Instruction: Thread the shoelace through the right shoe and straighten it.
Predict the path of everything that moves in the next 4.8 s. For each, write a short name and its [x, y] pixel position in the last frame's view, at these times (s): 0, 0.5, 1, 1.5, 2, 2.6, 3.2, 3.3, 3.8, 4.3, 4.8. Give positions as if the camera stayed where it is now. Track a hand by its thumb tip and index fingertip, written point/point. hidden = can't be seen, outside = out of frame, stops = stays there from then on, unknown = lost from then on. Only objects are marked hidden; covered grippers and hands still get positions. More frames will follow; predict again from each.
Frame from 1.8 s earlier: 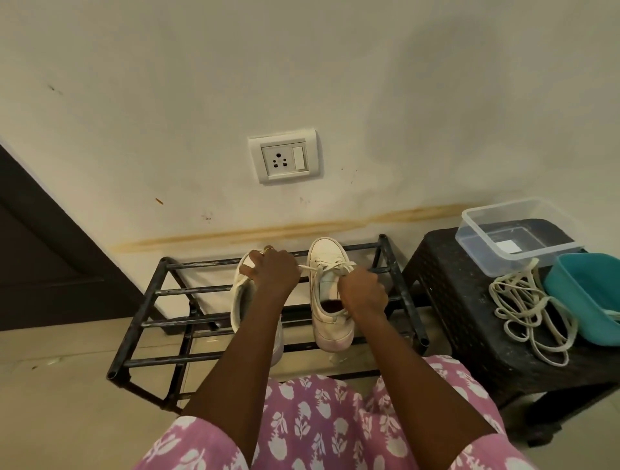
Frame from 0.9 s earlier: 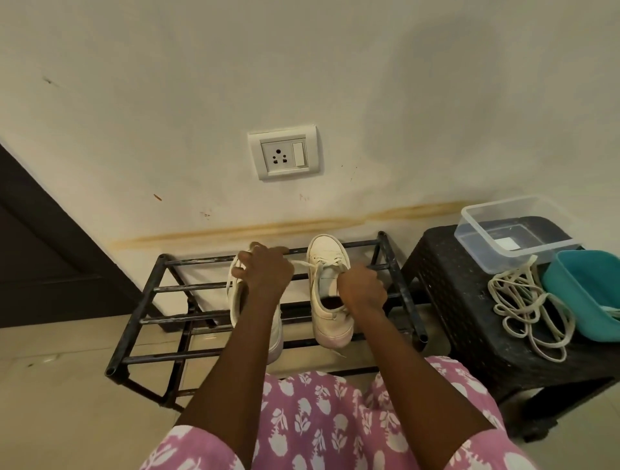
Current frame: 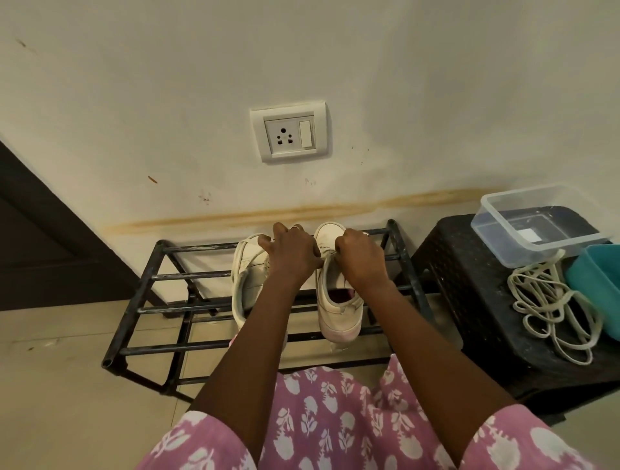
white shoelace: [327, 254] [333, 251] [335, 250] [333, 252] [333, 252] [338, 252] [341, 254] [343, 255] [340, 253] [347, 252] [369, 213]
left hand: [319, 256]/[315, 255] [317, 252]/[314, 247] [321, 253]/[319, 250] [318, 254]/[318, 252] [322, 258]/[322, 257] [313, 259]/[315, 251] [311, 255]/[309, 262] [308, 255]/[306, 262] [315, 242]/[324, 235] [327, 240]/[333, 237] [378, 191]/[380, 188]
right hand: [342, 245]/[341, 241] [351, 242]/[347, 248] [355, 240]/[342, 238] [347, 248]/[337, 245] [342, 245]/[344, 245] [369, 249]/[361, 256] [361, 259]/[356, 262] [365, 258]/[362, 261] [360, 256]/[368, 267] [355, 253]/[354, 257] [377, 181]/[389, 176]

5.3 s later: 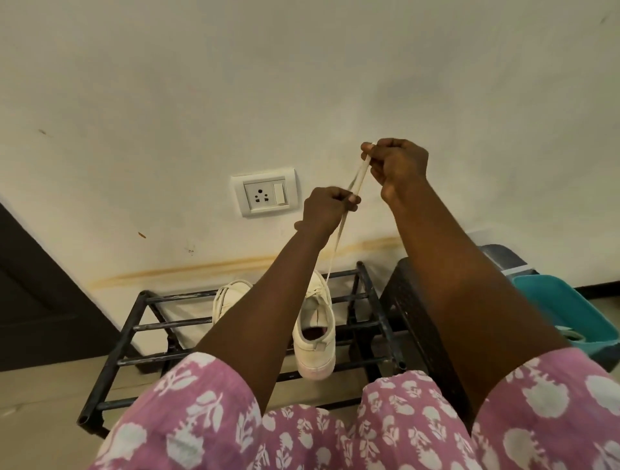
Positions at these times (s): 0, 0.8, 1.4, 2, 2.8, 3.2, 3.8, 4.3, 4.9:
white shoelace: [346, 211] [381, 176] [392, 272] [369, 313] [364, 319] [364, 320] [295, 297] [282, 302] [269, 301]
left hand: [350, 199]/[355, 200] [347, 256]/[354, 254] [282, 290]/[281, 293] [289, 301]/[288, 308] [286, 301]/[291, 302] [289, 298]/[299, 300] [278, 286]/[281, 290] [267, 271]/[266, 272] [198, 275]/[191, 268]
right hand: [363, 151]/[378, 145] [415, 60]/[426, 47] [362, 126]/[360, 128] [308, 283]/[306, 281] [300, 292]/[297, 288] [300, 294]/[297, 291] [316, 302]/[331, 284] [325, 303]/[336, 310] [324, 304]/[335, 308]

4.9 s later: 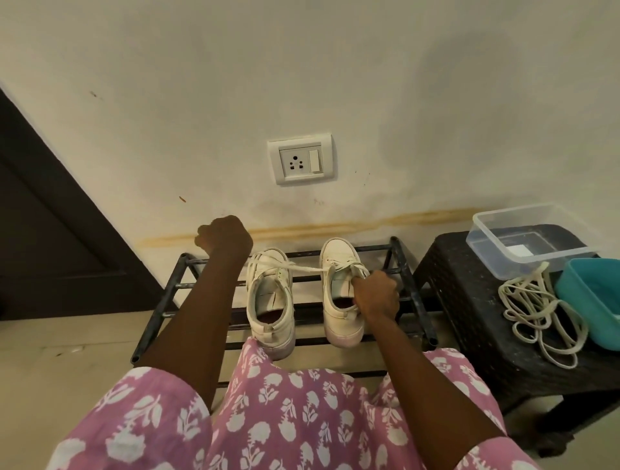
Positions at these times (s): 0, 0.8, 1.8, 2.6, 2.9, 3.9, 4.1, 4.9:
white shoelace: [300, 268] [315, 269] [333, 267] [332, 267] [331, 266] [319, 209] [320, 191] [329, 174]
left hand: [233, 239]/[227, 231] [284, 258]/[282, 261] [326, 267]/[322, 267] [320, 278]/[319, 287] [325, 271]/[334, 276] [313, 136]/[327, 140] [310, 110]/[326, 116] [337, 114]/[349, 121]
right hand: [355, 276]/[365, 280] [355, 274]/[365, 279] [356, 277]/[366, 281] [356, 274]/[367, 279] [357, 274]/[367, 279] [316, 245]/[318, 241] [320, 215]/[321, 215] [353, 50]/[359, 53]

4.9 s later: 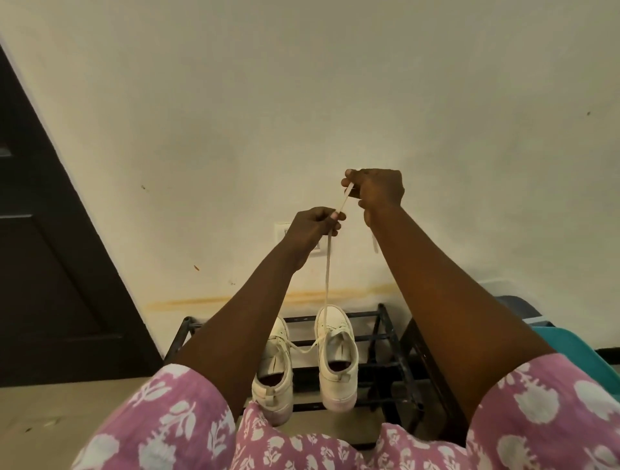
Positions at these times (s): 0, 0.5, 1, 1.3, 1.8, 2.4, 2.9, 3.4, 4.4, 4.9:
white shoelace: [328, 257] [340, 239] [340, 274] [335, 299] [340, 329] [350, 330] [351, 330] [350, 330] [353, 331] [372, 331]
left hand: [334, 214]/[343, 218] [297, 271]/[303, 277] [306, 265]/[306, 263] [340, 258]/[345, 264] [340, 321]/[339, 324] [341, 332]/[343, 330] [343, 328]/[343, 331] [348, 327]/[345, 328] [341, 331]/[341, 330] [313, 319]/[317, 315]
right hand: [346, 176]/[350, 180] [384, 190]/[389, 192] [371, 238]/[369, 230] [341, 265]/[346, 262] [341, 334]/[346, 327] [360, 338]/[357, 332] [361, 339]/[354, 330] [357, 338]/[352, 329] [364, 331]/[361, 325] [452, 305]/[446, 302]

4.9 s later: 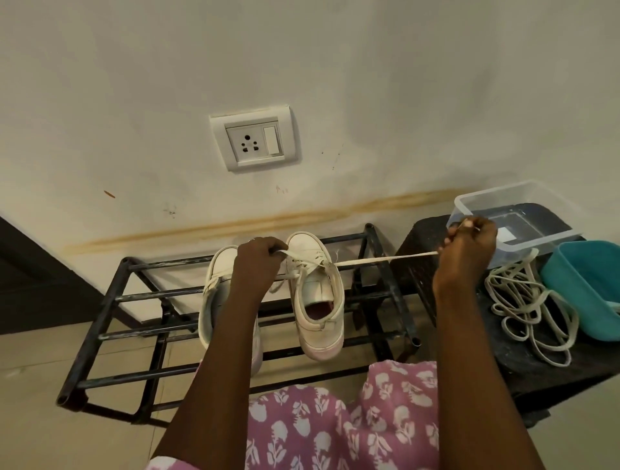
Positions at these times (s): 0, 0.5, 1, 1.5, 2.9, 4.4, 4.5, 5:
white shoelace: [358, 262] [313, 262] [345, 263] [308, 264] [310, 264] [283, 271] [282, 271] [276, 244]
left hand: [281, 252]/[286, 246] [282, 244]/[290, 250] [280, 255]/[288, 246] [273, 247]/[274, 242] [293, 262]/[288, 273] [271, 291]/[269, 289] [267, 298]/[266, 297] [276, 264]/[285, 252]
right hand: [467, 222]/[461, 219] [336, 267]/[330, 264] [408, 254]/[410, 260] [369, 256]/[366, 255] [332, 264]/[327, 258] [290, 267]/[291, 257] [292, 272]/[297, 260] [294, 249]/[295, 251]

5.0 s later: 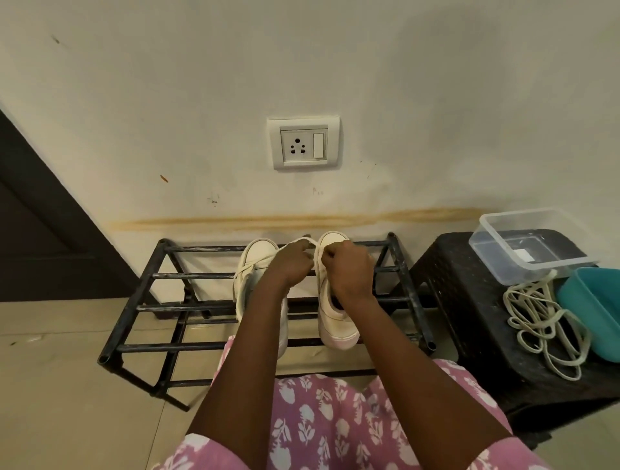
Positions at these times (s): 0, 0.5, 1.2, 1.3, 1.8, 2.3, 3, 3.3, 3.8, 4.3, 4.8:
white sneaker: [335, 293] [341, 293] [341, 293] [341, 293] [341, 293] [341, 293] [341, 293] [341, 293] [346, 292] stops
white shoelace: [310, 241] [338, 223] [357, 203] [370, 205] [368, 183] [361, 206] [356, 229] [351, 220] [356, 263] [364, 264] [370, 265]
left hand: [308, 260]/[316, 250] [334, 234]/[341, 237] [314, 249]/[313, 249] [338, 240]/[341, 230] [347, 222]/[352, 224] [308, 253]/[305, 250] [362, 195]/[370, 204] [346, 215]/[350, 222] [347, 263]/[339, 273] [353, 264]/[352, 273] [361, 262]/[361, 265]
right hand: [328, 248]/[326, 250] [343, 203]/[341, 197] [399, 140]/[405, 138] [389, 150]/[396, 143] [389, 142]/[397, 142] [417, 152]/[421, 153] [356, 202]/[360, 195] [359, 222]/[357, 220] [366, 269]/[363, 264] [377, 271]/[370, 265] [379, 274]/[371, 266]

